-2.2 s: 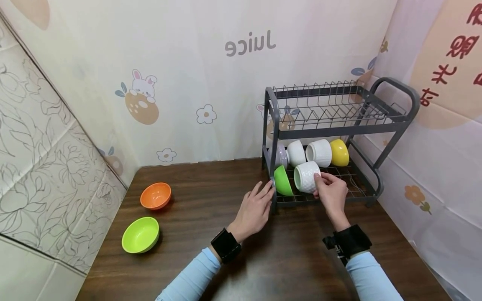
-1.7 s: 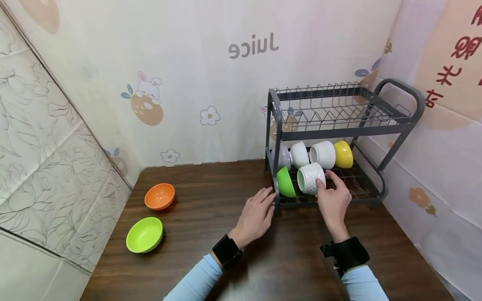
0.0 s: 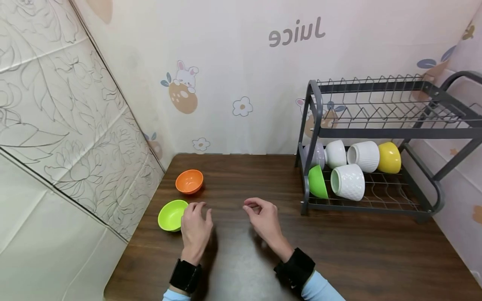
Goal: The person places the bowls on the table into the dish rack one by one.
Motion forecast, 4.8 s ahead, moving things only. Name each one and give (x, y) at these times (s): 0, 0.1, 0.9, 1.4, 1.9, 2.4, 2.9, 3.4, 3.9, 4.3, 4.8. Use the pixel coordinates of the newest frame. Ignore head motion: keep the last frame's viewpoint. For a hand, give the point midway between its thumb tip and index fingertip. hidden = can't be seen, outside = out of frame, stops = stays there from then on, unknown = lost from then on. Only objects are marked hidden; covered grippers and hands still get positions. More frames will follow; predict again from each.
lime green bowl: (172, 216) (172, 216) (174, 215) (191, 209) (199, 205) (210, 200) (221, 196) (234, 193) (249, 190) (258, 194) (271, 187)
left hand: (213, 209) (206, 210) (195, 220) (206, 217) (216, 214) (225, 209) (236, 206) (249, 204) (264, 202) (268, 203) (277, 190)
right hand: (250, 207) (242, 207) (224, 208) (223, 209) (225, 208) (233, 205) (242, 203) (254, 198) (266, 201) (273, 203) (284, 200)

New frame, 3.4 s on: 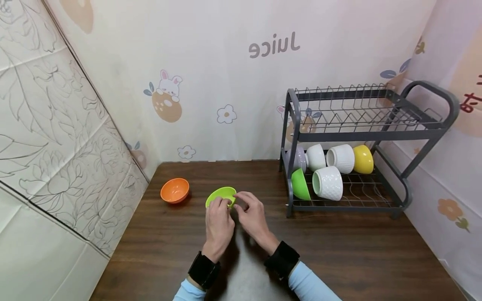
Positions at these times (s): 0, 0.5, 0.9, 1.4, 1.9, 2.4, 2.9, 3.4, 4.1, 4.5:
lime green bowl: (221, 197) (236, 194) (245, 197) (257, 189) (270, 182) (287, 183) (310, 182) (348, 176) (356, 176) (352, 180)
left hand: (237, 209) (251, 206) (254, 206) (263, 193) (262, 186) (279, 185) (295, 187) (300, 195) stops
right hand: (240, 202) (253, 204) (259, 206) (269, 202) (286, 198) (305, 199) (329, 198) (366, 192) (378, 177) (373, 179)

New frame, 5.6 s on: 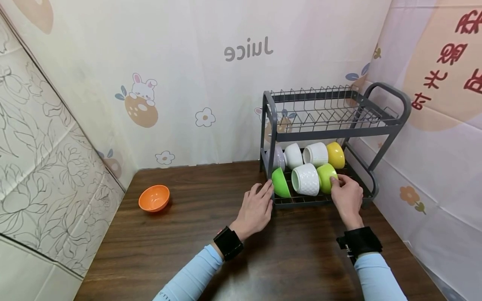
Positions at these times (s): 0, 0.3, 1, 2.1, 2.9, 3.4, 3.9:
left hand: (281, 194) (280, 194) (267, 208) (225, 196) (183, 195) (173, 205) (173, 210)
right hand: (344, 176) (344, 176) (293, 197) (229, 192) (205, 198) (198, 202) (200, 204)

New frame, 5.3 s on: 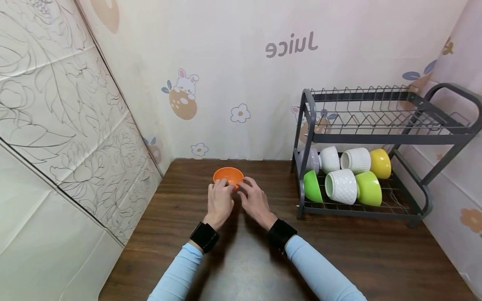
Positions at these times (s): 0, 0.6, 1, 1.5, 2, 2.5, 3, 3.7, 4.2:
orange bowl: (228, 177) (246, 181) (255, 180) (269, 179) (293, 180) (333, 178) (403, 174) (394, 183) (391, 185)
left hand: (239, 192) (251, 185) (255, 183) (268, 184) (291, 184) (316, 185) (307, 192) (304, 198) (301, 203)
right hand: (244, 189) (255, 190) (268, 188) (285, 190) (310, 195) (355, 195) (428, 185) (420, 187) (417, 191)

